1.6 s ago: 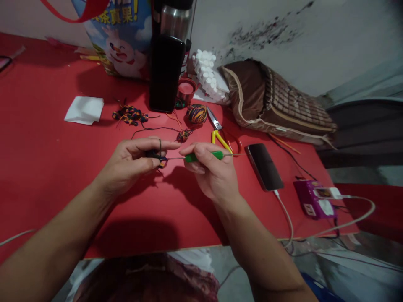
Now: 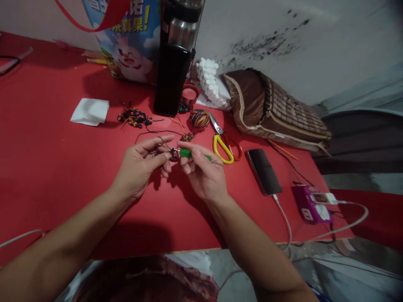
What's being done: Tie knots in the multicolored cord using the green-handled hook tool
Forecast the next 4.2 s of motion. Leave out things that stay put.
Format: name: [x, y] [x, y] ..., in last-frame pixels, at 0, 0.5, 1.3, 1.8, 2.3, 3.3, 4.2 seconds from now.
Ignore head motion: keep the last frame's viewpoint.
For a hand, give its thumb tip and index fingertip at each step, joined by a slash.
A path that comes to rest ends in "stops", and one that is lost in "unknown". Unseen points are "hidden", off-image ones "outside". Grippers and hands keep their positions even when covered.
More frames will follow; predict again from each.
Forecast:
green-handled hook tool: [193, 155] [189, 155] [196, 156] [202, 159] [196, 152] [191, 160] [197, 162]
multicolored knotted cord piece: [170, 154] [169, 154] [165, 152] [159, 154] [169, 152] [169, 156] [171, 157]
left hand: [177, 155]/[175, 137] [176, 149]/[167, 131] [171, 149]/[169, 128] [163, 151]/[169, 132] [176, 154]/[173, 130] [178, 155]/[175, 131] [184, 165]/[180, 138]
right hand: [192, 146]/[182, 143] [182, 147]/[175, 141] [192, 151]/[183, 143] [196, 153]/[187, 147] [202, 141]/[188, 141] [179, 156]/[174, 144] [178, 158]/[182, 156]

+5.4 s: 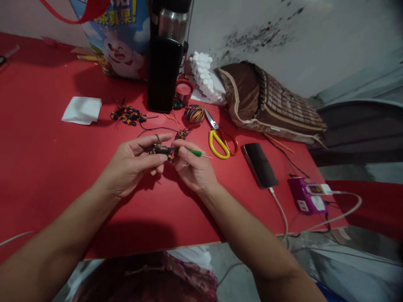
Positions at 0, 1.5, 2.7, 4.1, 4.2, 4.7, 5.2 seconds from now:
green-handled hook tool: [188, 151] [187, 152] [199, 152] [200, 148] [198, 152] [200, 155] [200, 149]
multicolored knotted cord piece: [166, 153] [166, 155] [196, 159] [189, 158] [184, 164] [188, 170] [182, 157]
left hand: [172, 158]/[173, 135] [173, 161]/[176, 140] [156, 132]/[155, 148] [161, 137]/[171, 130] [157, 132]/[167, 126] [172, 163]/[174, 172] [163, 139]/[170, 131]
right hand: [179, 148]/[175, 143] [183, 146]/[177, 146] [196, 144]/[198, 144] [193, 144]/[193, 146] [191, 149]/[189, 151] [196, 155]/[191, 154] [191, 147]/[189, 144]

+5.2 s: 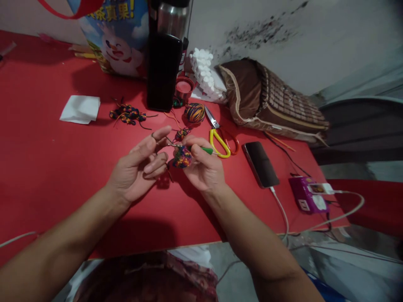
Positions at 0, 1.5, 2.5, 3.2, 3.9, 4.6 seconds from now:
green-handled hook tool: [200, 148] [182, 159] [187, 165] [192, 157] [184, 153] [185, 153]
multicolored knotted cord piece: [181, 157] [160, 155] [162, 151] [162, 150] [164, 155] [157, 152]
left hand: [162, 139]/[169, 131] [161, 155]/[169, 130] [171, 156]/[172, 129] [170, 153]/[169, 129] [171, 157]/[170, 132] [166, 151]/[165, 129]
right hand: [191, 146]/[189, 143] [173, 158]/[165, 146] [170, 159]/[168, 147] [178, 151]/[173, 142] [177, 146]/[174, 148] [181, 146]/[176, 150]

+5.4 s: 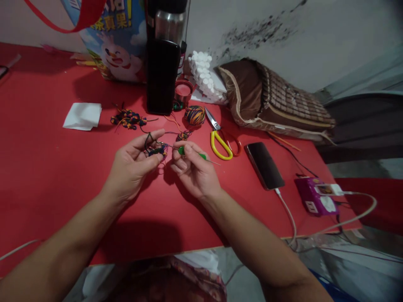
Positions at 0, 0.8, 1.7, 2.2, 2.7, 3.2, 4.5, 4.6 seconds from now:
green-handled hook tool: [191, 154] [186, 163] [189, 164] [194, 155] [194, 154] [193, 154] stops
multicolored knotted cord piece: [159, 151] [162, 156] [164, 160] [168, 155] [169, 155] [166, 156] stops
left hand: [170, 155]/[165, 131] [173, 162]/[169, 135] [168, 153]/[160, 154] [161, 138]/[169, 133] [165, 147]/[173, 140] [165, 151]/[166, 146] [170, 155]/[168, 159] [169, 153]/[167, 154]
right hand: [183, 144]/[178, 145] [171, 158]/[164, 148] [175, 159]/[166, 149] [185, 147]/[176, 143] [186, 146]/[178, 142] [184, 148]/[174, 143] [180, 148]/[170, 145] [181, 148]/[171, 145]

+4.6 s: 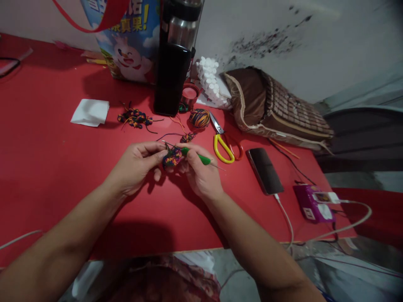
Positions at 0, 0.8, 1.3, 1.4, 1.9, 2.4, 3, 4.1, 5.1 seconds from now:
green-handled hook tool: [196, 156] [196, 156] [195, 156] [194, 154] [192, 157] [193, 160] [191, 155] [198, 157] [208, 159]
multicolored knotted cord piece: [173, 158] [176, 154] [177, 157] [177, 157] [179, 162] [175, 162] [174, 159] [175, 165] [175, 172]
left hand: [175, 153]/[172, 154] [180, 157]/[172, 127] [180, 160]/[172, 132] [180, 160]/[173, 132] [181, 163]/[179, 136] [180, 159]/[176, 136] [178, 156]/[172, 133] [181, 164]/[179, 140] [179, 167]/[184, 140]
right hand: [187, 149]/[176, 145] [188, 149]/[179, 146] [191, 148]/[180, 148] [192, 148]/[182, 148] [187, 142]/[188, 153] [187, 147]/[189, 158] [187, 145]/[187, 150] [191, 148]/[184, 155] [201, 146]/[191, 161]

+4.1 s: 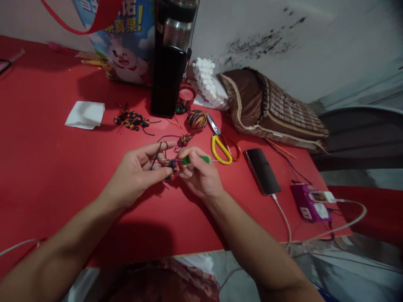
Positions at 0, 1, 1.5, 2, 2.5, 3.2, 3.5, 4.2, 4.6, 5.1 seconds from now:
green-handled hook tool: [195, 160] [206, 162] [207, 161] [206, 161] [206, 164] [202, 178] [200, 177] [183, 189] [191, 187] [209, 174]
multicolored knotted cord piece: [172, 169] [172, 176] [170, 172] [168, 167] [166, 164] [164, 160] [164, 160] [167, 160] [163, 157] [163, 163]
left hand: [178, 168]/[176, 142] [176, 170]/[180, 142] [176, 169]/[179, 139] [171, 165]/[175, 137] [169, 163]/[172, 134] [166, 162]/[166, 136] [170, 159]/[164, 134] [174, 160]/[166, 134] [165, 155]/[167, 127] [168, 163]/[181, 138]
right hand: [188, 151]/[181, 158] [198, 149]/[189, 164] [198, 146]/[189, 161] [199, 145]/[188, 158] [195, 149]/[186, 160] [181, 165]/[173, 171] [177, 166]/[171, 169] [163, 176]/[159, 164] [165, 177]/[164, 167] [182, 160]/[180, 171]

